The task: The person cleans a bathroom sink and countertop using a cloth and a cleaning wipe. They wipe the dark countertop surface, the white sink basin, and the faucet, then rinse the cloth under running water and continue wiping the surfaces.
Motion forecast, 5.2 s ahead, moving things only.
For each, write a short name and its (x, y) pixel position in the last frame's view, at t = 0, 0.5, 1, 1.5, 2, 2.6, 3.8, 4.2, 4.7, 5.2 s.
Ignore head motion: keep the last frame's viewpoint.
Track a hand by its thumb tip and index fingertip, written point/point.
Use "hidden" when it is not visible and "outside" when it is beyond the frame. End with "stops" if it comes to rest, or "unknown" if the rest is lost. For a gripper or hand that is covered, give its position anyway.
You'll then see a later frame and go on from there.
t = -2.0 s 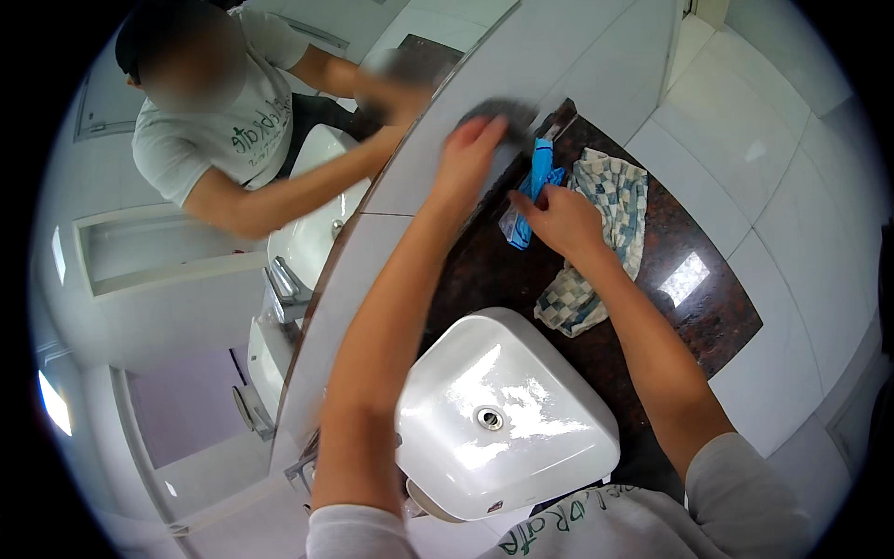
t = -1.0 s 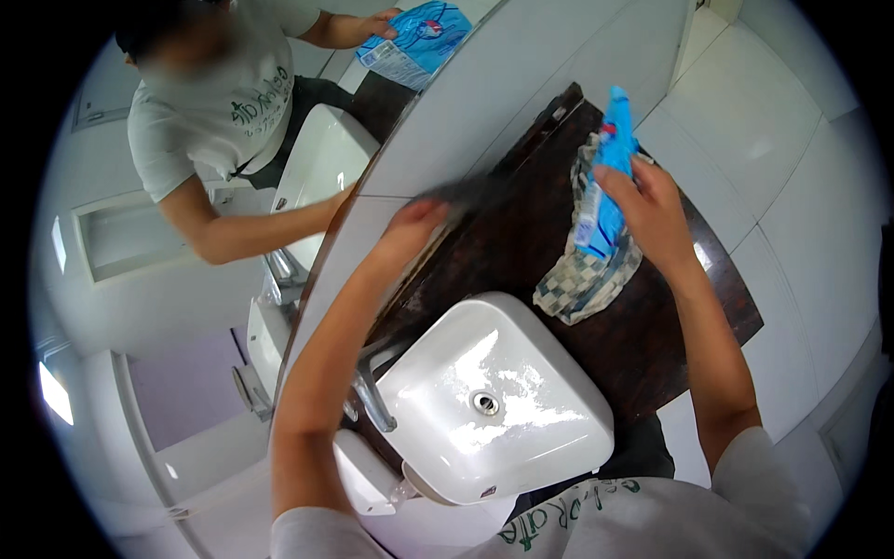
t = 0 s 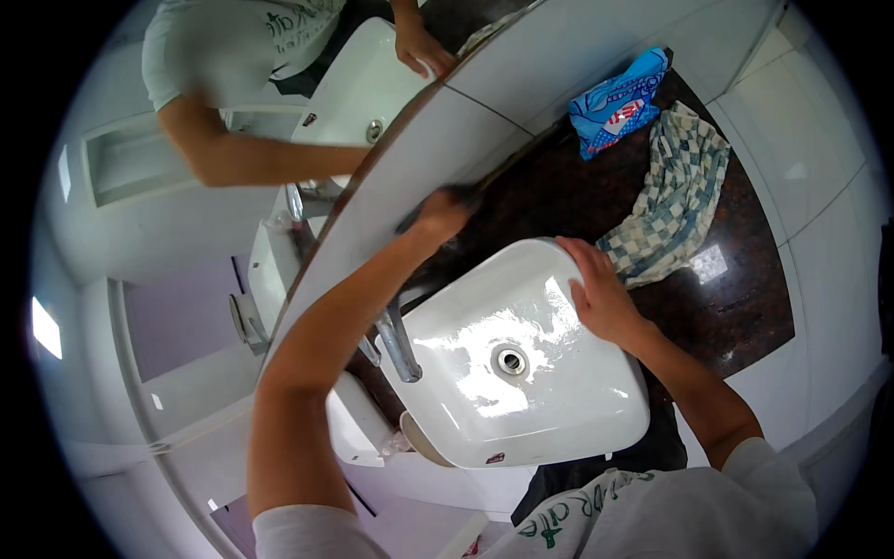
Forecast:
gray cleaning cloth: (450, 200) (474, 182) (415, 252) (450, 227) (385, 283) (394, 269) (396, 302) (444, 253) (376, 317) (406, 295)
left hand: (459, 211)/(457, 206) (470, 210)/(484, 174) (408, 283)/(412, 258) (444, 261)/(448, 247) (385, 301)/(383, 290) (398, 291)/(396, 276) (386, 320)/(380, 301) (444, 283)/(453, 267) (384, 334)/(368, 315) (412, 315)/(394, 293)
right hand: (563, 291)/(557, 246) (585, 282)/(569, 242) (588, 278)/(584, 242) (592, 271)/(593, 238) (595, 267)/(599, 237) (604, 264)/(610, 235) (600, 271)/(609, 243) (599, 270)/(609, 239) (604, 265)/(613, 239) (565, 270)/(569, 229)

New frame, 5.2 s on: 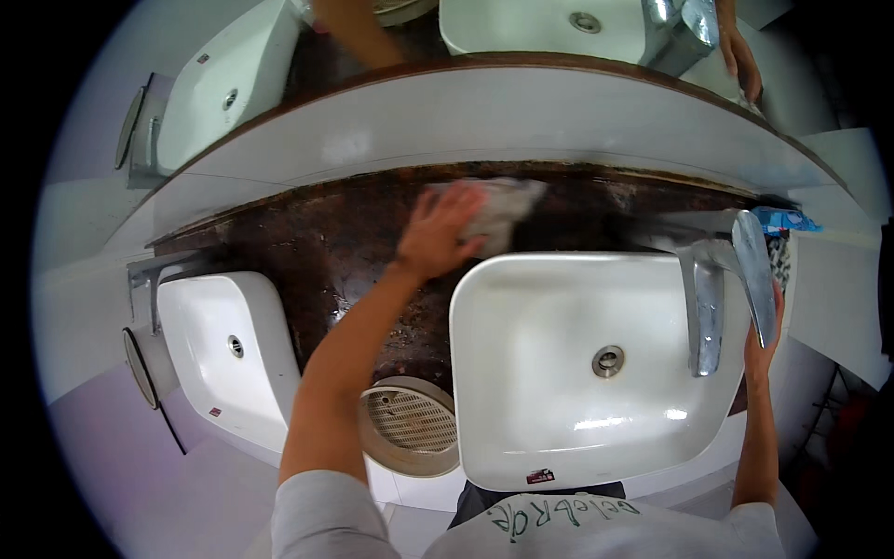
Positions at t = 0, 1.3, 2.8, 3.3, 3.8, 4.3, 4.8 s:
gray cleaning cloth: (492, 208) (447, 208) (312, 211) (320, 215) (329, 219) (476, 212) (329, 205)
left hand: (475, 239)/(475, 194) (455, 240)/(453, 203) (232, 407)/(218, 412) (237, 417)/(222, 411) (239, 414)/(228, 407) (237, 407)/(226, 397) (238, 419)/(227, 403)
right hand: (752, 303)/(766, 278) (748, 216)/(741, 196) (302, 250)/(289, 224) (275, 262)/(261, 253) (326, 257)/(308, 236) (428, 201)/(451, 175) (322, 236)/(315, 206)

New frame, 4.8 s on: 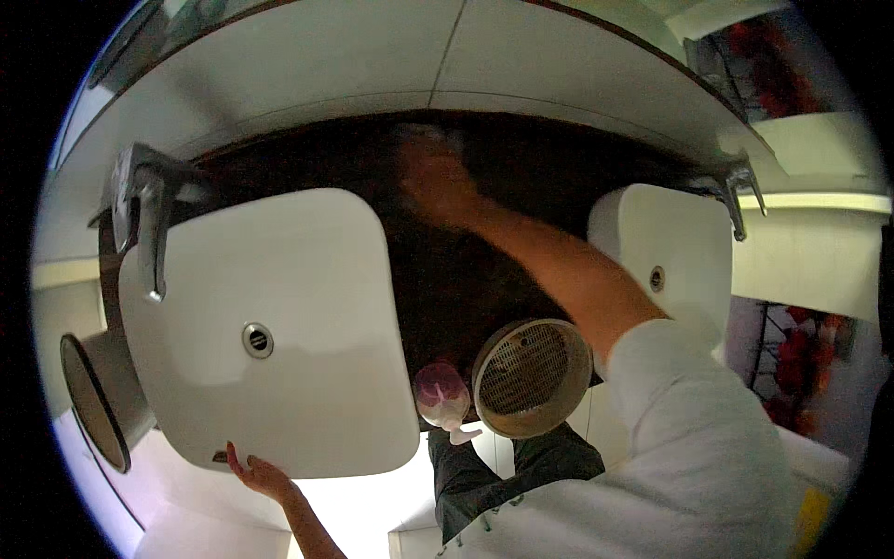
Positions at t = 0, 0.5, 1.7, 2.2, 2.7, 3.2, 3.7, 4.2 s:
gray cleaning cloth: (430, 144) (615, 186) (552, 208) (538, 212) (541, 268) (542, 328) (437, 228) (545, 325)
round beige strainer basket: (532, 377) (532, 377) (532, 377) (535, 381) (211, 532) (96, 392) (75, 414) hidden
left hand: (250, 459)/(227, 440) (240, 461)/(225, 444) (310, 506)/(296, 492) (499, 425)/(485, 416) (222, 548)/(221, 530) (106, 434)/(100, 441) (97, 449)/(99, 439) unknown
right hand: (411, 178)/(409, 144) (615, 168)/(612, 152) (525, 224)/(525, 194) (511, 231)/(515, 199) (514, 267)/(515, 240) (506, 351)/(504, 326) (423, 263)/(410, 238) (521, 354)/(515, 335)

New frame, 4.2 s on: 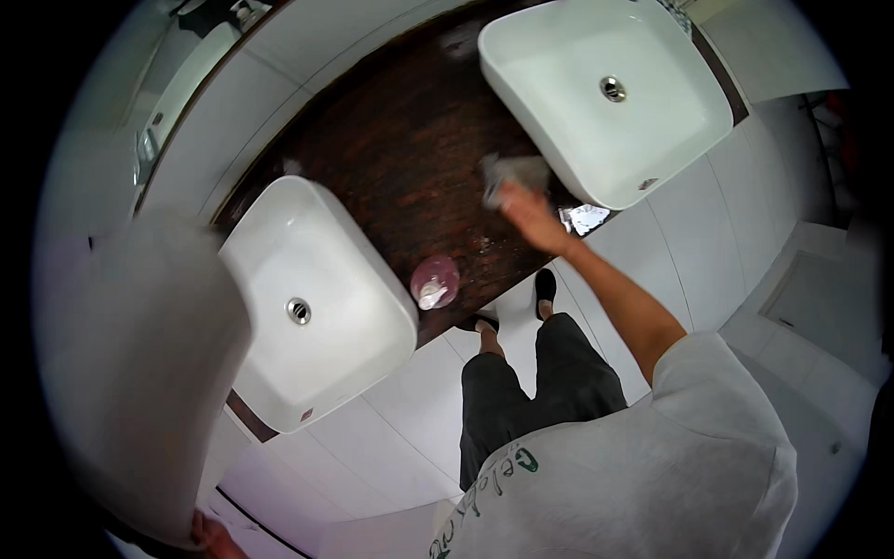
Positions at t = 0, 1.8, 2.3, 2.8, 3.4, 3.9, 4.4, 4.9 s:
gray cleaning cloth: (513, 177) (690, 68) (700, 58) (684, 35) (519, 14) (603, 17) (666, 29) (660, 8)
checkered cloth: hidden (655, 26) (655, 26) (658, 20) (685, 74) (667, 17) (631, 27) (662, 34)
gray bucket with black rim: (147, 377) (395, 84) stops
left hand: (177, 529)/(170, 500) (710, 106)/(703, 101) (679, 55)/(664, 21) (671, 38)/(657, 18) (743, 98)/(721, 95) (706, 39)/(682, 34) (660, 46)/(640, 40) outside
right hand: (504, 215)/(493, 202) (702, 92)/(690, 76) (704, 79)/(696, 65) (691, 51)/(683, 42) (548, 38)/(527, 29) (639, 40)/(622, 29) (685, 50)/(674, 38) (675, 28)/(664, 13)

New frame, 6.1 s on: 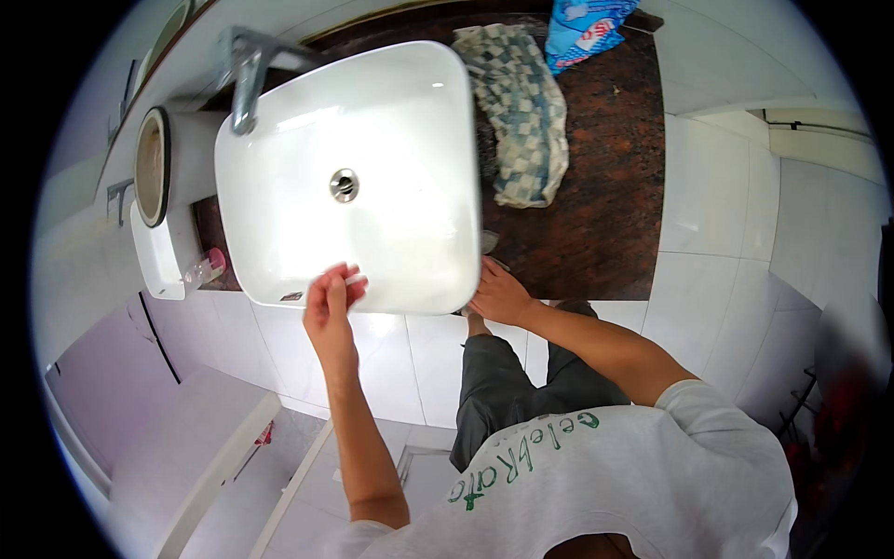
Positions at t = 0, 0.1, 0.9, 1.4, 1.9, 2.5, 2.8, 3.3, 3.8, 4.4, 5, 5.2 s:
gray cleaning cloth: (487, 243) (502, 270) (306, 41) (299, 188) (275, 134) (253, 161) (267, 145) (317, 107) (269, 109) (271, 98) (302, 113) (442, 84)
chrome faucet lever: (228, 56) (228, 56) (217, 57) (195, 68) stops
left hand: (335, 276)/(343, 266) (325, 319)/(336, 310) (282, 347)/(290, 339) (244, 259)/(236, 253) (241, 243)/(256, 243) stops
right hand: (474, 301)/(460, 283) (473, 300)/(461, 287) (306, 16)/(301, 18) (315, 211)/(294, 205) (275, 170)/(261, 148) (236, 187)/(246, 156) (254, 180)/(252, 152) (330, 133)/(309, 122) (295, 109)/(270, 116) (301, 100)/(277, 108) (329, 112)/(313, 116) (463, 106)/(438, 91)

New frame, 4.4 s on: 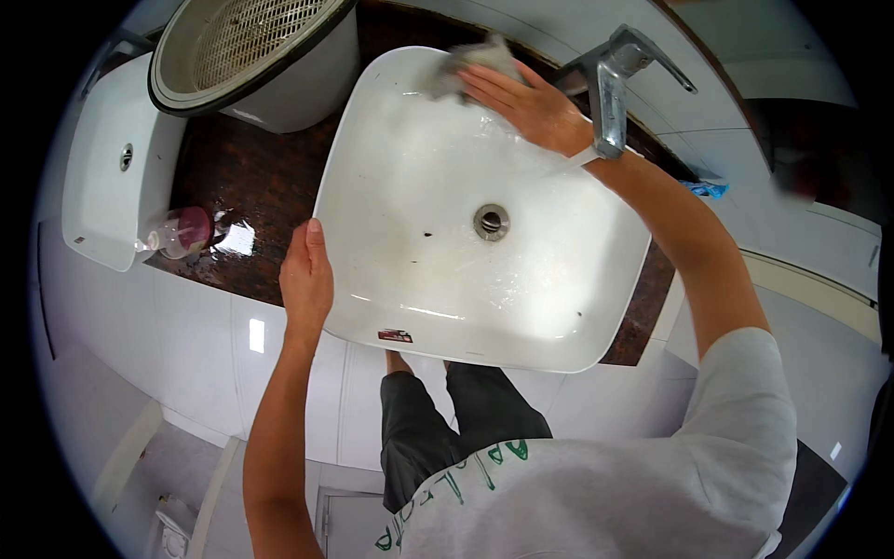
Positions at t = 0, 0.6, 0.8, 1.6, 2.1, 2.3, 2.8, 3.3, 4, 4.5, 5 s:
gray cleaning cloth: (472, 68) (471, 107) (599, 177) (594, 261) (379, 271) (466, 313) (589, 224) (509, 315) (430, 125) (537, 230) (439, 117)
left hand: (312, 225)/(321, 228) (313, 224)/(316, 228) (315, 220)/(317, 224) (319, 216)/(320, 222) (327, 210)/(326, 217) (313, 218)/(314, 222) (319, 214)/(320, 222) (327, 214)/(325, 218) (320, 214)/(323, 223) (319, 216)/(319, 223) (334, 221)/(316, 193)
right hand: (506, 103)/(473, 85) (507, 132)/(485, 121) (606, 203)/(592, 179) (591, 301)/(588, 271) (386, 317)/(353, 303) (488, 343)/(461, 334) (565, 255)/(574, 222) (507, 340)/(491, 329) (397, 167)/(397, 129) (503, 270)/(503, 237) (413, 170)/(411, 134)

